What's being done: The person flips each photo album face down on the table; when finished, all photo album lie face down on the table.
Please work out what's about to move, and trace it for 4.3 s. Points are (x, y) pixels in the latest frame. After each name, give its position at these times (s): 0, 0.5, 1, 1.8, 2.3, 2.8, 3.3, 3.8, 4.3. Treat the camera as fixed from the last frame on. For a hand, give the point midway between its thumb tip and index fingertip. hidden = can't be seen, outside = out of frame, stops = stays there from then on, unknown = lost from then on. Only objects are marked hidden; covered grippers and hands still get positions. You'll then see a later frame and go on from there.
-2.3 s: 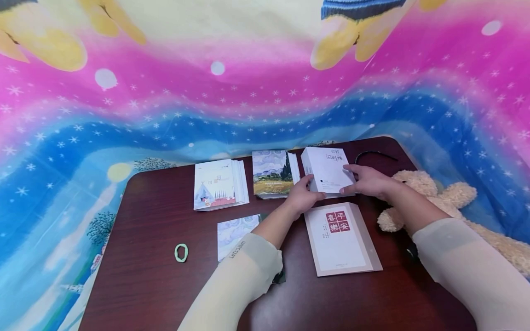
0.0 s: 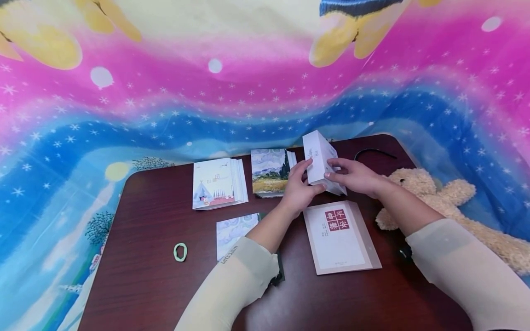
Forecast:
left hand: (322, 172) (321, 169) (322, 166) (327, 168) (328, 173) (326, 180) (329, 186) stops
right hand: (330, 167) (330, 164) (331, 160) (335, 158) (341, 158) (344, 157) (350, 156) (354, 157) (357, 159)

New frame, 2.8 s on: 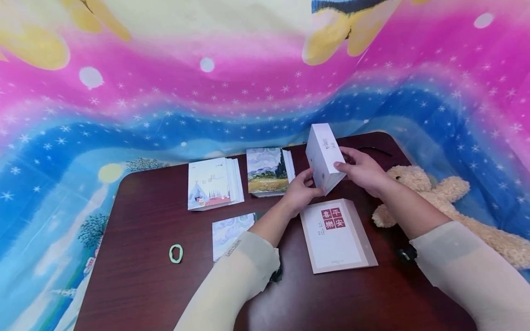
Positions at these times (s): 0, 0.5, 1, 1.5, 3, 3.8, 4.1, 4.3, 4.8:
right hand: (339, 156) (346, 155) (350, 156) (353, 157) (350, 161) (353, 170) (353, 169) (353, 168) (348, 163)

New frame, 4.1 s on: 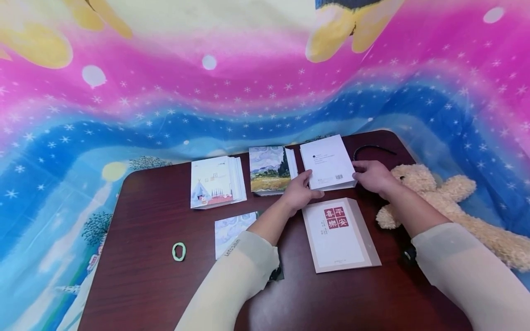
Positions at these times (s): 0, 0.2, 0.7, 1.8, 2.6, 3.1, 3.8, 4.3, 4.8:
left hand: (321, 182) (322, 181) (317, 179) (292, 175) (273, 174) (262, 173) (263, 178) (265, 180) (268, 180)
right hand: (357, 168) (357, 167) (351, 162) (311, 167) (293, 170) (288, 171) (287, 174) stops

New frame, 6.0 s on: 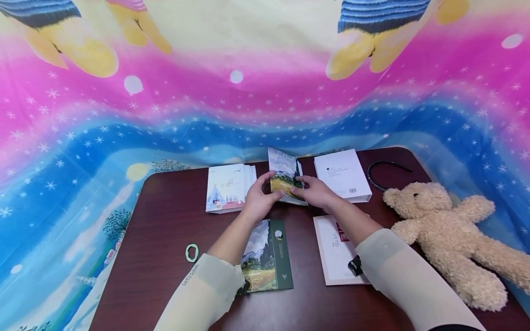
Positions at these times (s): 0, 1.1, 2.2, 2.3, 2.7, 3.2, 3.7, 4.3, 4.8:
green photo album with landscape painting: (286, 174) (288, 171) (285, 171) (285, 171) (288, 172) (294, 171) (299, 171) stops
left hand: (282, 181) (283, 177) (282, 180) (282, 180) (283, 181) (291, 186) (295, 191) (295, 194) (291, 195)
right hand: (296, 183) (291, 174) (292, 171) (292, 171) (298, 171) (305, 169) (310, 170) (314, 172) (315, 174)

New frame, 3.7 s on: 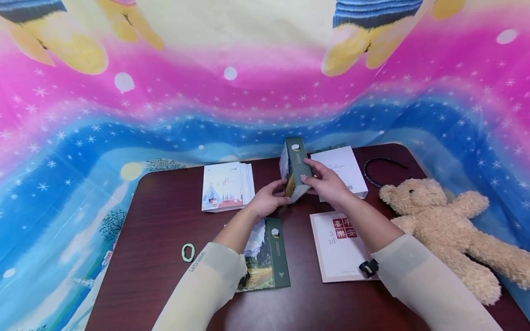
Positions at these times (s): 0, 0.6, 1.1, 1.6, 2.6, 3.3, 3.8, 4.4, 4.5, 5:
green photo album with landscape painting: (295, 169) (296, 170) (294, 171) (290, 173) (282, 175) stops
left hand: (292, 189) (292, 192) (287, 193) (283, 194) (272, 195) (270, 195) (270, 194) (268, 193) (266, 193) (256, 192)
right hand: (306, 167) (310, 169) (311, 171) (310, 174) (304, 180) (304, 185) (304, 184) (296, 180) (293, 181) (281, 184)

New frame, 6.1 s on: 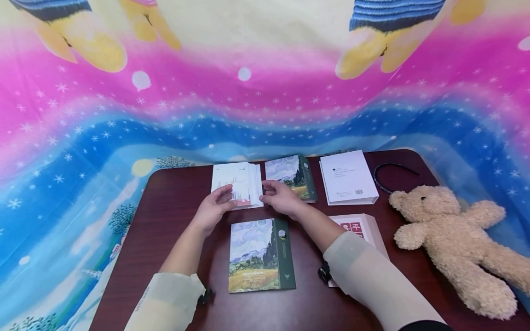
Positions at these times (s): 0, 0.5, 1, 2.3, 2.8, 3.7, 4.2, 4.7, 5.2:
pale photo album with pastel illustration: (236, 186) (236, 186) (235, 185) (231, 183) (235, 178) (239, 174) (241, 172) stops
left hand: (236, 194) (220, 195) (212, 197) (214, 195) (221, 189) (230, 185) (237, 183) (241, 182) (245, 179)
right hand: (264, 190) (257, 193) (254, 195) (250, 198) (248, 195) (248, 188) (246, 181) (246, 176) (249, 172)

